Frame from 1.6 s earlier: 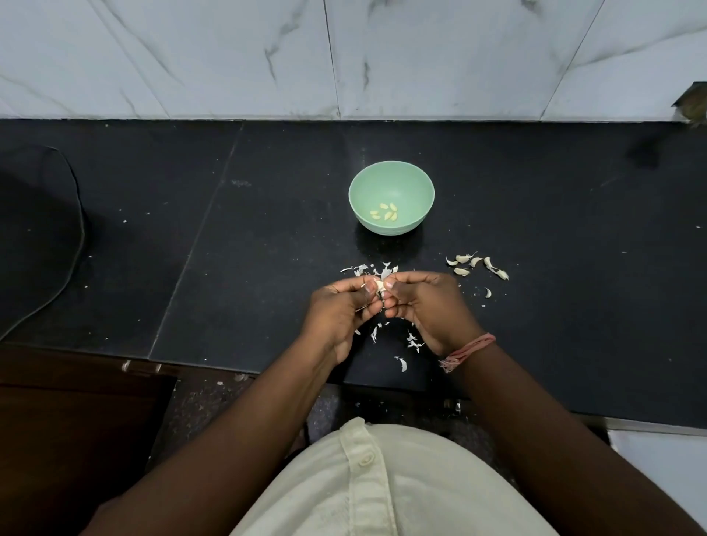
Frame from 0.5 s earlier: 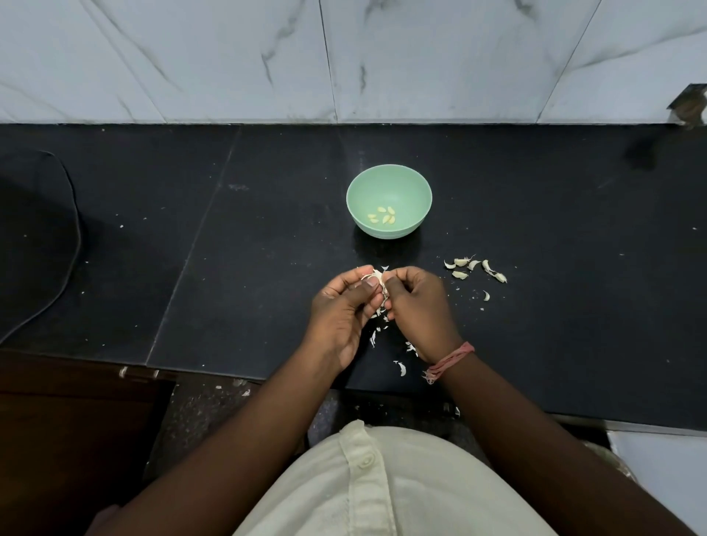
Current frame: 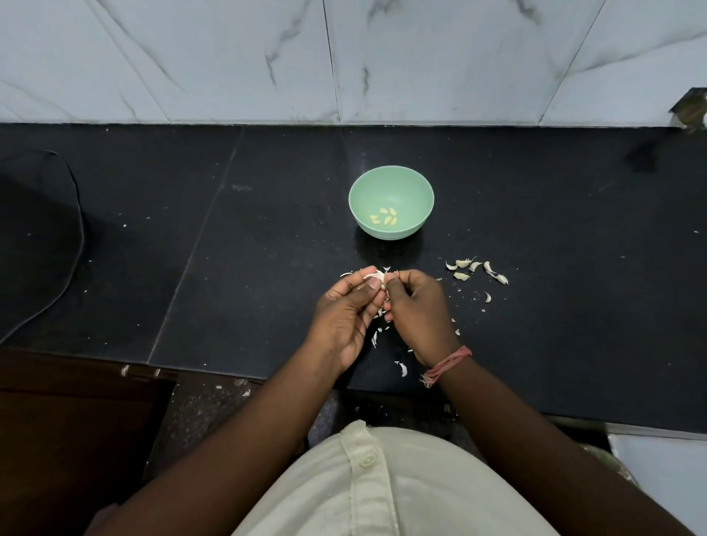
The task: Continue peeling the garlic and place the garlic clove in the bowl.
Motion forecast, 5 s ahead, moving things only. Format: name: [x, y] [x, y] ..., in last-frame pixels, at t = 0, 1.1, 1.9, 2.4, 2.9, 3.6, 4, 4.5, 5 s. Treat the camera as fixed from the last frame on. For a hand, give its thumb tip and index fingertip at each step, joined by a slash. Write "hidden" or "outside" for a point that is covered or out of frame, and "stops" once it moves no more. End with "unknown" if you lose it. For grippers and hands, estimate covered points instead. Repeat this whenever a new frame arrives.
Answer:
small pale garlic clove: [377, 277] [379, 292] [377, 289] [403, 298] [389, 296] [377, 297] [397, 281] [401, 281] [387, 278]
left hand: [378, 286]/[376, 272] [371, 287]/[360, 263] [378, 291]/[367, 269] [404, 300]/[385, 274] [380, 297]/[363, 280] [335, 244]/[366, 243] [395, 282]/[373, 246] [393, 284]/[373, 258] [381, 283]/[365, 253]
right hand: [390, 277]/[383, 286] [381, 286]/[394, 288] [387, 295]/[383, 277] [421, 298]/[412, 284] [403, 299]/[418, 265] [383, 297]/[403, 247] [403, 279]/[424, 260] [411, 281]/[430, 264] [410, 300]/[421, 243]

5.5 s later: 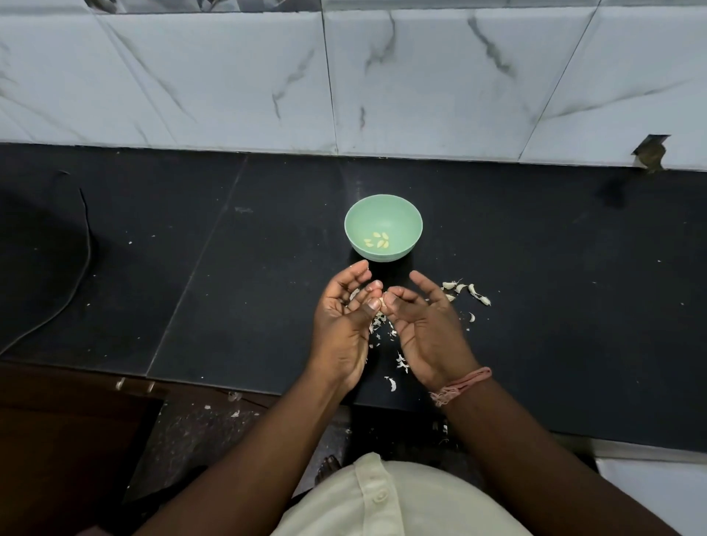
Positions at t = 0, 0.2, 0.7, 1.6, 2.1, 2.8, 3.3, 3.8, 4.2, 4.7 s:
small pale garlic clove: [381, 302] [384, 302] [376, 297] [400, 256] [382, 244] stops
slender curved garlic clove: [449, 285] [449, 285] [449, 285] [449, 285] [449, 285] [449, 285] [446, 284] [416, 304] [414, 302] [403, 308]
left hand: [380, 302]/[365, 267] [383, 300]/[369, 263] [371, 300]/[358, 263] [352, 301]/[353, 272] [344, 274]/[360, 267] [367, 286]/[387, 290] [383, 288]/[398, 287] [406, 303]/[410, 293] [413, 301]/[414, 297] [396, 304]/[398, 296]
right hand: [387, 301]/[407, 274] [386, 299]/[395, 281] [404, 302]/[394, 276] [402, 252]/[414, 239] [404, 252]/[386, 227] [447, 295]/[441, 289] [450, 284]/[450, 285] [423, 307]/[413, 302] [419, 304]/[411, 297] [413, 311]/[419, 309]

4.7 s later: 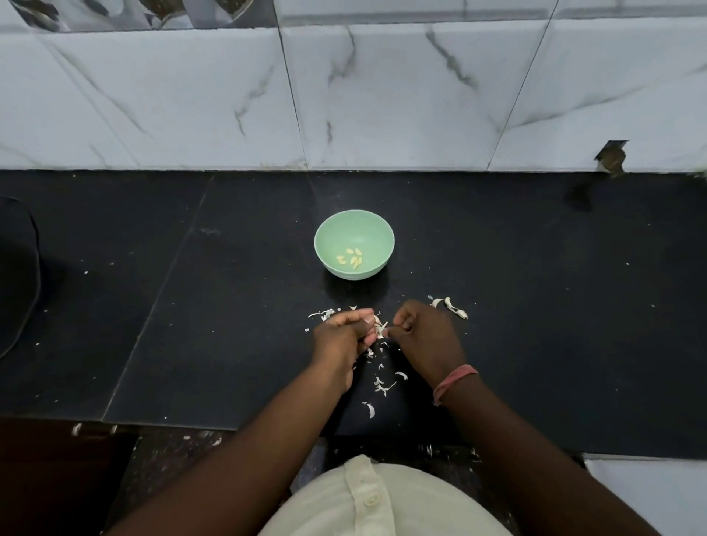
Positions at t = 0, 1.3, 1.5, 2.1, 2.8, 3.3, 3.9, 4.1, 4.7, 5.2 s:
slender curved garlic clove: [378, 328] [385, 329] [386, 327] [384, 326] [381, 324] [377, 314] [373, 310] [371, 310] [368, 309] [364, 320]
left hand: [371, 325]/[373, 316] [374, 326]/[382, 320] [378, 330]/[386, 322] [381, 332]/[394, 325] [376, 325]/[384, 317] [373, 321]/[374, 313] [370, 314]/[371, 307] [370, 315]/[374, 305] [368, 311]/[364, 306] [357, 316]/[366, 316]
right hand: [389, 331]/[395, 328] [397, 333]/[389, 333] [398, 331]/[389, 333] [400, 334]/[400, 343] [398, 328]/[387, 333] [381, 320]/[381, 318] [382, 313]/[378, 309] [379, 311]/[373, 310] [376, 312]/[376, 316] [373, 324]/[371, 322]

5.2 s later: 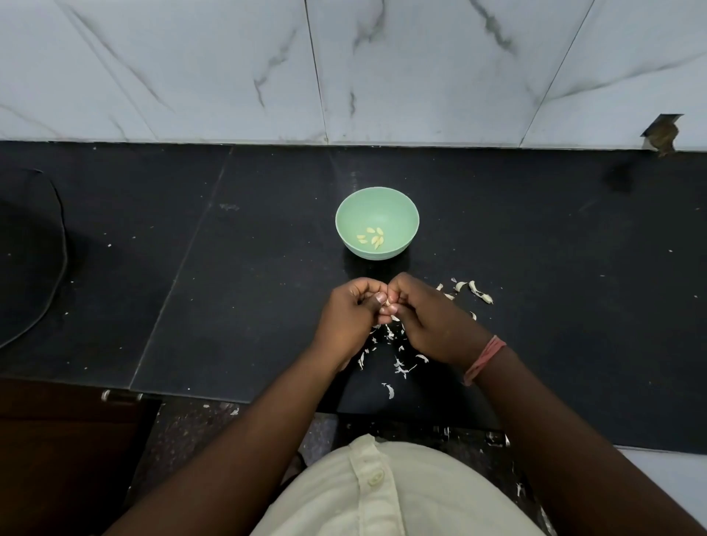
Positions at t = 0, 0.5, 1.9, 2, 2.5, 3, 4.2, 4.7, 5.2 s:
slender curved garlic clove: [387, 302] [384, 301] [388, 305] [389, 303] [364, 295] [372, 296] [363, 295] [371, 291] [375, 296]
left hand: [379, 297]/[389, 298] [381, 302]/[389, 305] [387, 314]/[392, 299] [390, 313]/[396, 300] [367, 304]/[367, 288] [370, 307]/[374, 291] [363, 301]/[361, 288] [367, 299]/[369, 291] [368, 300]/[375, 294]
right hand: [395, 306]/[394, 304] [387, 307]/[390, 307] [398, 302]/[396, 306] [401, 302]/[397, 304] [392, 309]/[392, 313] [378, 296]/[376, 292] [391, 309]/[378, 303] [379, 292]/[375, 292] [387, 295]/[377, 297]

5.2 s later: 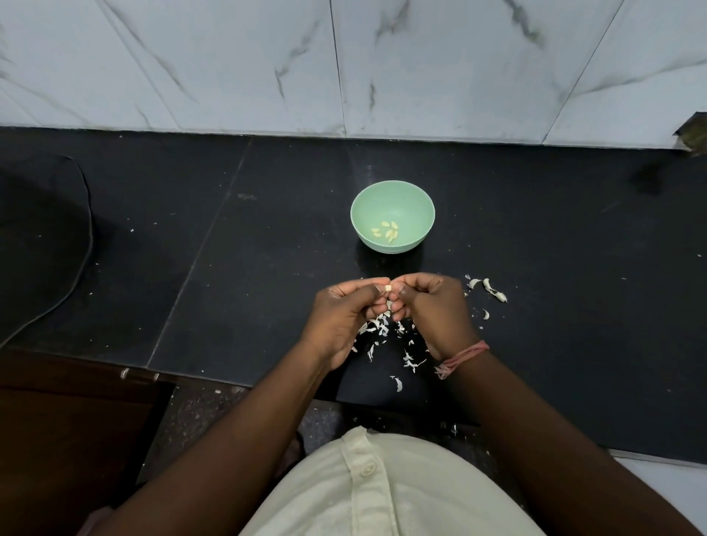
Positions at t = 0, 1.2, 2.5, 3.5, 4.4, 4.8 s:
slender curved garlic clove: [388, 288] [386, 278] [385, 279] [377, 287] [378, 286] [376, 278]
left hand: [381, 292]/[388, 286] [384, 288]/[386, 276] [385, 281]/[388, 281] [372, 287]/[376, 286] [375, 290]/[375, 282] [370, 281]/[374, 274]
right hand: [399, 289]/[390, 290] [401, 281]/[393, 271] [397, 284]/[392, 284] [378, 295]/[382, 290] [385, 287]/[382, 291] [386, 284]/[382, 289]

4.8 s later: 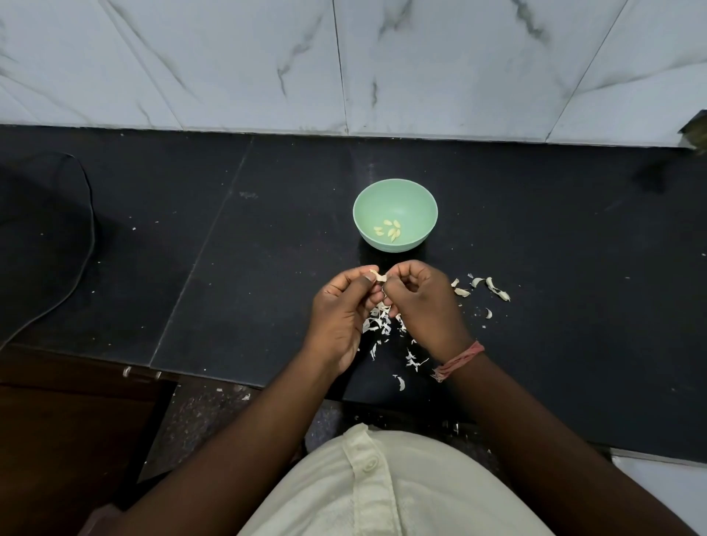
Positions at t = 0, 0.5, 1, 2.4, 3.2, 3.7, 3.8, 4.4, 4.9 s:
slender curved garlic clove: [379, 276] [376, 270] [378, 275] [377, 282] [383, 281] [377, 284] [373, 283] [365, 287] [373, 287]
left hand: [373, 279]/[377, 272] [373, 277]/[373, 266] [372, 279]/[376, 270] [370, 284]/[380, 275] [382, 284]/[389, 274] [376, 294]/[379, 277] [375, 292]/[376, 273] [359, 286]/[362, 279] [366, 289]/[370, 285]
right hand: [389, 282]/[385, 287] [381, 275]/[382, 269] [391, 278]/[386, 279] [389, 282]/[382, 285] [388, 282]/[393, 286] [394, 276]/[395, 280] [403, 272]/[397, 274] [394, 294]/[382, 283] [379, 294]/[376, 262]

